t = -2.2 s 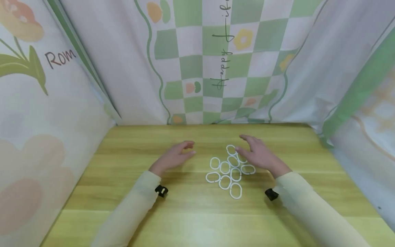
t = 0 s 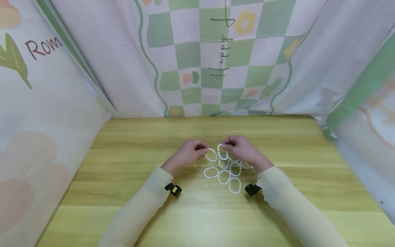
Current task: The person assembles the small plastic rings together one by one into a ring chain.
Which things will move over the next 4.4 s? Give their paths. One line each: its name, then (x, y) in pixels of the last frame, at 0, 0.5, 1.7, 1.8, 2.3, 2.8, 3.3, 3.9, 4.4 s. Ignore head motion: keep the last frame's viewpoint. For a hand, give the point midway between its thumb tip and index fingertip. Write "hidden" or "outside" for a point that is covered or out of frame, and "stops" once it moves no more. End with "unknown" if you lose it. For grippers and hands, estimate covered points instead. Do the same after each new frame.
white plastic ring: (210, 155) (213, 153) (203, 151) (202, 151) (202, 152) (201, 150) (202, 151) (205, 155) (207, 156)
white plastic ring: (222, 152) (218, 152) (206, 143) (206, 142) (204, 143) (204, 144) (205, 144) (208, 148) (208, 149)
white plastic ring: (211, 173) (211, 173) (211, 173) (211, 173) (211, 173) (210, 172) (221, 151) (214, 145) (214, 146)
left hand: (217, 150) (216, 151) (209, 144) (208, 143) (207, 143) (206, 143) (207, 143) (211, 149) (213, 150)
right hand: (230, 146) (228, 145) (221, 153) (219, 158) (212, 169) (214, 168) (227, 146) (226, 141) (226, 141)

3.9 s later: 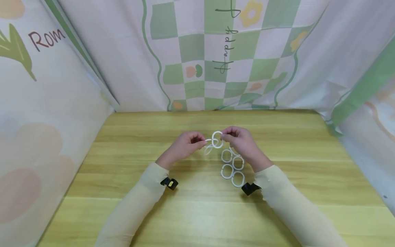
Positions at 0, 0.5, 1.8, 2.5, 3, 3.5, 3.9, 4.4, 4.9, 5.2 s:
white plastic ring: (208, 150) (210, 150) (212, 153) (207, 155) (206, 154) (207, 154) (208, 154) (208, 155) (206, 161) (206, 160)
white plastic ring: (211, 143) (211, 143) (211, 146) (206, 147) (206, 148) (208, 148) (208, 148) (207, 148) (207, 153) (207, 153)
white plastic ring: (217, 139) (218, 141) (213, 136) (210, 139) (211, 140) (211, 141) (211, 141) (211, 142) (211, 146) (211, 146)
white plastic ring: (226, 156) (226, 156) (226, 156) (226, 156) (226, 157) (226, 159) (224, 155) (225, 145) (219, 142) (219, 141)
right hand: (230, 135) (230, 136) (228, 138) (230, 150) (231, 155) (232, 157) (230, 154) (230, 141) (230, 138) (230, 137)

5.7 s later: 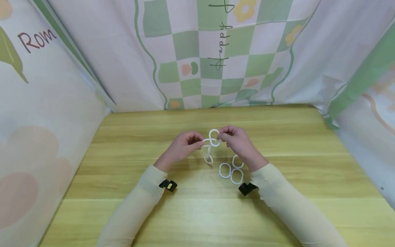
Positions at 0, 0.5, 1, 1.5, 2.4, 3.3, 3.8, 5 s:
white plastic ring: (208, 159) (210, 155) (202, 160) stops
white plastic ring: (210, 143) (211, 142) (207, 146) (205, 146) (206, 147) (206, 150) (205, 151) hidden
white plastic ring: (214, 137) (213, 136) (209, 135) (208, 140) (209, 143) (210, 144) (209, 145) (216, 153)
white plastic ring: (244, 141) (244, 141) (244, 141) (244, 141) (244, 141) (236, 142) (237, 147) (220, 150)
left hand: (212, 143) (213, 143) (213, 141) (211, 140) (212, 143) (213, 144) (213, 144) (219, 151)
right hand: (226, 135) (225, 134) (221, 137) (224, 142) (248, 134) (246, 140) (243, 141) (229, 143)

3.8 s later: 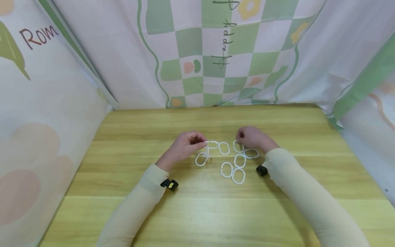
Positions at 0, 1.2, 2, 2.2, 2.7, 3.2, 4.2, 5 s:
white plastic ring: (212, 145) (218, 152) (218, 153) (214, 153) (211, 149) (211, 150) hidden hidden
white plastic ring: (239, 146) (222, 150) (220, 149) (218, 144) (214, 141) (214, 142) (214, 148) (215, 150)
white plastic ring: (226, 170) (226, 170) (226, 170) (226, 170) (226, 170) (227, 169) (223, 150) (221, 150)
left hand: (215, 144) (222, 151) (221, 150) (220, 148) (215, 143) (216, 143) (218, 145) (219, 147)
right hand: (245, 141) (231, 143) (231, 143) (231, 139) (230, 145) (233, 163) (232, 143) (231, 143)

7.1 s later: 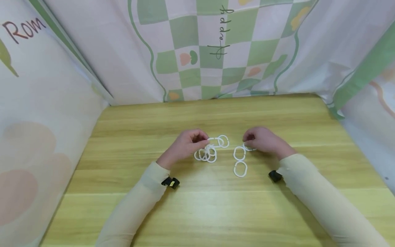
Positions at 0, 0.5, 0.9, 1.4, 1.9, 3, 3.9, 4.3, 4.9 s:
white plastic ring: (250, 146) (244, 146) (231, 142) (222, 141) (222, 139) (215, 142) (216, 147) (217, 151) (219, 152)
white plastic ring: (240, 169) (240, 169) (240, 169) (240, 169) (240, 169) (240, 169) (234, 162) (226, 152) (224, 149)
left hand: (217, 142) (218, 143) (219, 144) (220, 145) (220, 144) (217, 141) (219, 145) (222, 148) (223, 149)
right hand: (253, 142) (248, 141) (236, 136) (233, 136) (234, 135) (245, 159) (242, 154) (237, 145) (235, 143)

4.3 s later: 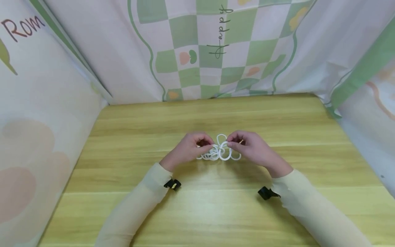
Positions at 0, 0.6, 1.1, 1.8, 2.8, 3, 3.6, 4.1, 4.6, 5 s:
white plastic ring: (225, 151) (223, 148) (219, 142) (214, 140) (215, 143) (215, 144) (216, 147) (217, 146) hidden hidden
white plastic ring: (222, 140) (222, 140) (222, 140) (222, 140) (235, 149) (232, 148) (224, 145) (223, 145) (219, 140) (214, 139)
left hand: (221, 147) (222, 148) (222, 147) (216, 140) (217, 143) (217, 143) (220, 145) (221, 146) (221, 146) (218, 142)
right hand: (235, 144) (234, 142) (233, 138) (237, 141) (242, 142) (240, 140) (232, 136) (231, 136) (231, 134) (231, 137)

